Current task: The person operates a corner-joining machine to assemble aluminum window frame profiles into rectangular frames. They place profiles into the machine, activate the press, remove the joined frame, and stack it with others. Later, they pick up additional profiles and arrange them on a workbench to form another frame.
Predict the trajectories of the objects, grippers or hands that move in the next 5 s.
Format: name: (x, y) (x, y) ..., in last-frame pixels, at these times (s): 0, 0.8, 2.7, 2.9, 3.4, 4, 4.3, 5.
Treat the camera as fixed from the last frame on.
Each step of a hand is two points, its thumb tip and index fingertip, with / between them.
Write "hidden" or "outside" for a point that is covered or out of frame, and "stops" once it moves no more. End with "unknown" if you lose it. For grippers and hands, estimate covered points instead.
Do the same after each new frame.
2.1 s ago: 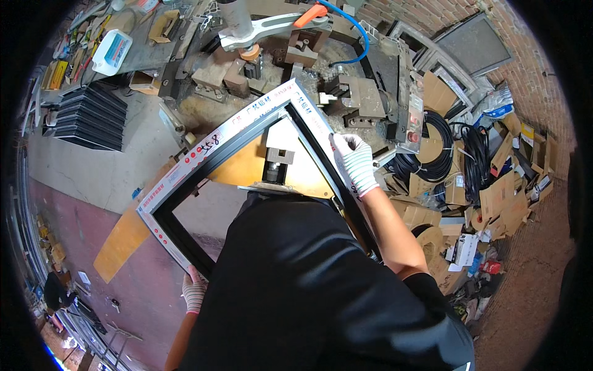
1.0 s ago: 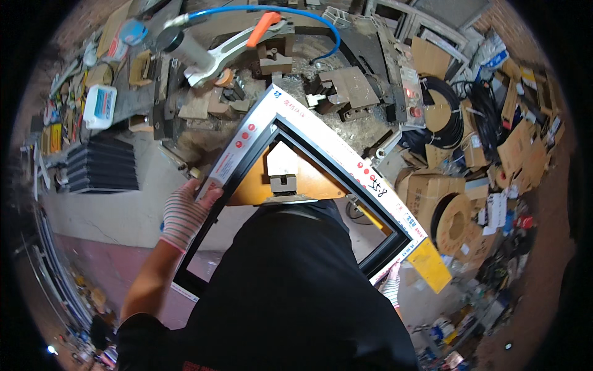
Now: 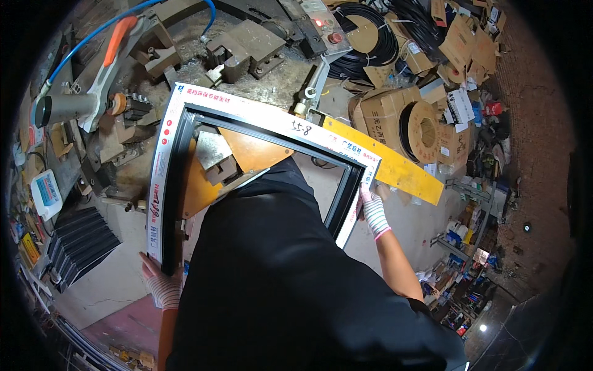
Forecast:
rectangular aluminum window frame: (264, 123) (241, 109) (200, 102) (200, 104) (201, 99) (207, 99) (205, 96) (179, 135)
left hand: (175, 269)/(136, 249) (181, 271)/(143, 251) (192, 134)/(171, 132) (194, 135)/(172, 130) (196, 128)/(175, 131) (194, 127)/(172, 126) (194, 126)/(169, 121) (182, 277)/(148, 265)
right hand: (363, 183)/(357, 204) (368, 174)/(367, 191) (209, 121)/(231, 103) (204, 119)/(226, 101) (203, 118)/(231, 98) (223, 118)/(248, 99) (222, 117)/(245, 96) (338, 150)/(350, 122)

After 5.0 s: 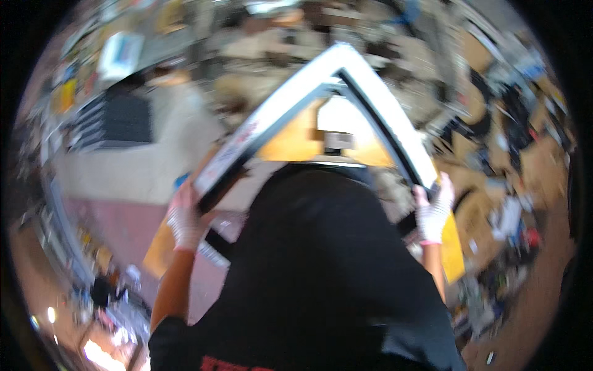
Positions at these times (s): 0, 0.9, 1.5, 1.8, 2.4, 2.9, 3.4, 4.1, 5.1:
rectangular aluminum window frame: (310, 85) (366, 92) (347, 71) (347, 72) (345, 72) (344, 74) (356, 83) (355, 87) (352, 86)
pneumatic clamp swing arm with orange handle: outside outside outside outside outside outside outside (349, 13) (365, 24)
left hand: (214, 209)/(189, 177) (249, 155)/(230, 118) (327, 90)/(305, 80) (326, 92)/(305, 80) (323, 93)/(303, 80) (322, 92)/(298, 75) (319, 90)/(300, 76) (353, 38)/(344, 14) (290, 117)/(270, 97)
right hand: (420, 189)/(444, 173) (396, 149)/(420, 127) (345, 88)/(370, 84) (345, 89)/(370, 86) (343, 90)/(368, 88) (341, 90)/(365, 87) (370, 117)/(392, 106) (370, 113)/(386, 106) (372, 124)/(386, 110)

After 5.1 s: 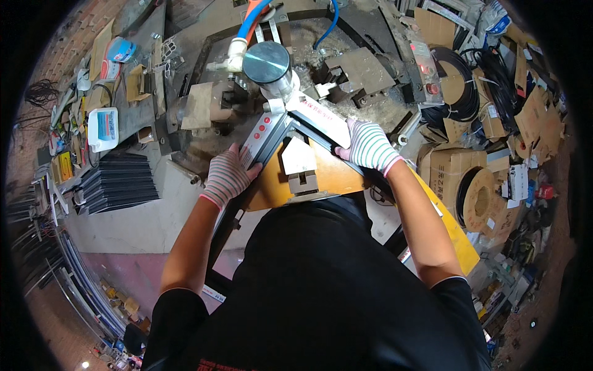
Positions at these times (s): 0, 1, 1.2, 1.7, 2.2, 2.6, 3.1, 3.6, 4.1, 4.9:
pneumatic clamp swing arm with orange handle: (273, 74) (273, 74) (273, 74) (273, 74) (273, 74) (273, 74) (273, 74) (273, 74) (273, 74) (260, 70)
left hand: (260, 166)/(239, 150) (250, 160)/(233, 153) (250, 160)/(233, 153) (249, 160)/(229, 152) (249, 160)/(230, 152) (250, 159)/(231, 152) (249, 160)/(230, 153) (251, 161)/(231, 152) (252, 158)/(233, 152) (283, 85)/(255, 56)
right hand: (338, 151)/(351, 131) (336, 148)/(341, 133) (337, 149)/(342, 132) (335, 149)/(338, 131) (335, 148)/(340, 131) (336, 149)/(340, 132) (336, 148)/(340, 132) (336, 148)/(341, 131) (334, 148)/(341, 130) (336, 146)/(345, 128)

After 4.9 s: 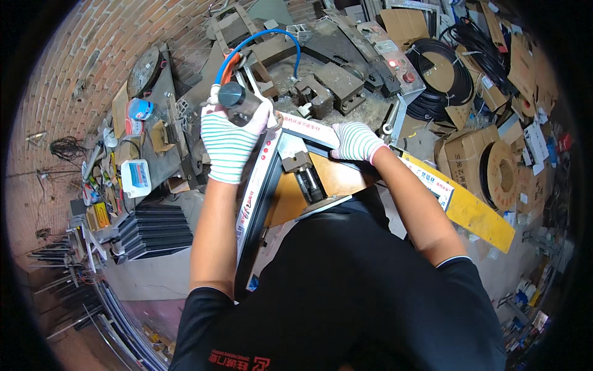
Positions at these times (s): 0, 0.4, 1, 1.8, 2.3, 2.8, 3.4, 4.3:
rectangular aluminum window frame: (304, 132) (297, 129) (284, 141) (321, 197) (339, 149) (337, 143) (367, 163) (324, 141)
pneumatic clamp swing arm with orange handle: (245, 102) (201, 108) stops
left hand: (265, 109)/(240, 94) (199, 171)/(186, 166) (280, 320)/(286, 325) (233, 281)/(224, 277) (263, 207)/(252, 192) (266, 201)/(243, 186) (250, 262)/(216, 234) (273, 199)/(246, 179)
right hand: (334, 154)/(339, 137) (331, 154)/(341, 137) (324, 147)/(344, 133) (472, 232)/(460, 230) (463, 256)/(448, 254) (452, 243)/(444, 247) (458, 230)/(448, 245) (425, 187)/(434, 164)

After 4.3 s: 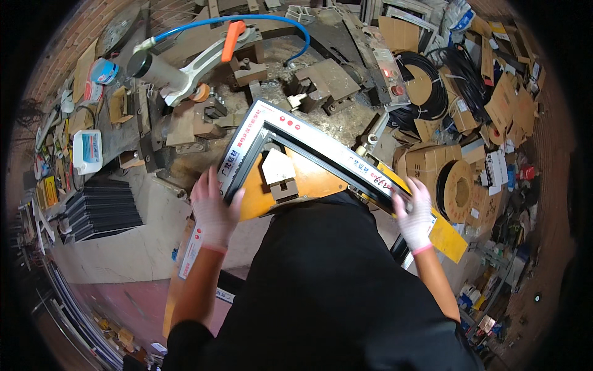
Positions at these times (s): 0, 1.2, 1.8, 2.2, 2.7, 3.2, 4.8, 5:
rectangular aluminum window frame: (306, 139) (269, 121) (269, 117) (268, 115) (272, 121) (269, 122) (284, 128) (287, 130)
pneumatic clamp swing arm with orange handle: (181, 82) (181, 82) (181, 82) (181, 82) (181, 82) (219, 91) (247, 84) (247, 84)
left hand: (240, 193)/(213, 168) (266, 142)/(240, 142) (268, 136)/(239, 137) (267, 136)/(238, 138) (249, 139)/(225, 132) (235, 117)/(227, 80) (242, 183)/(218, 179) (238, 182)/(216, 178)
right hand: (397, 200)/(410, 181) (284, 142)/(301, 129) (281, 138)/(300, 123) (281, 138)/(298, 123) (304, 151)/(317, 126) (301, 149)/(315, 128) (324, 162)/(338, 143) (324, 163)/(336, 146)

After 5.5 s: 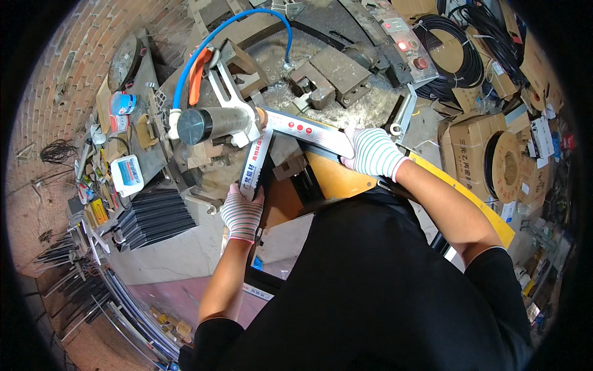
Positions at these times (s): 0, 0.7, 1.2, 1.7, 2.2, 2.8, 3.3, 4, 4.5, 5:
rectangular aluminum window frame: (304, 132) (298, 132) (299, 133) (298, 134) (298, 133) (300, 131) (296, 129) (278, 124) (258, 202) (266, 200)
left hand: (261, 188)/(242, 190) (259, 191)/(240, 191) (258, 191)/(240, 192) (259, 191)/(240, 192) (259, 191)/(240, 193) (260, 189)/(241, 190) (261, 176)/(236, 168) (151, 167)/(147, 169) (276, 278)/(266, 286) (291, 274)/(284, 276)
right hand: (345, 159)/(354, 142) (344, 159)/(350, 140) (344, 160)/(350, 142) (343, 159)/(349, 141) (344, 160)/(350, 141) (343, 157)/(350, 140) (342, 157)/(354, 140) (344, 157)/(357, 135) (352, 143)/(361, 123) (368, 146)/(375, 107)

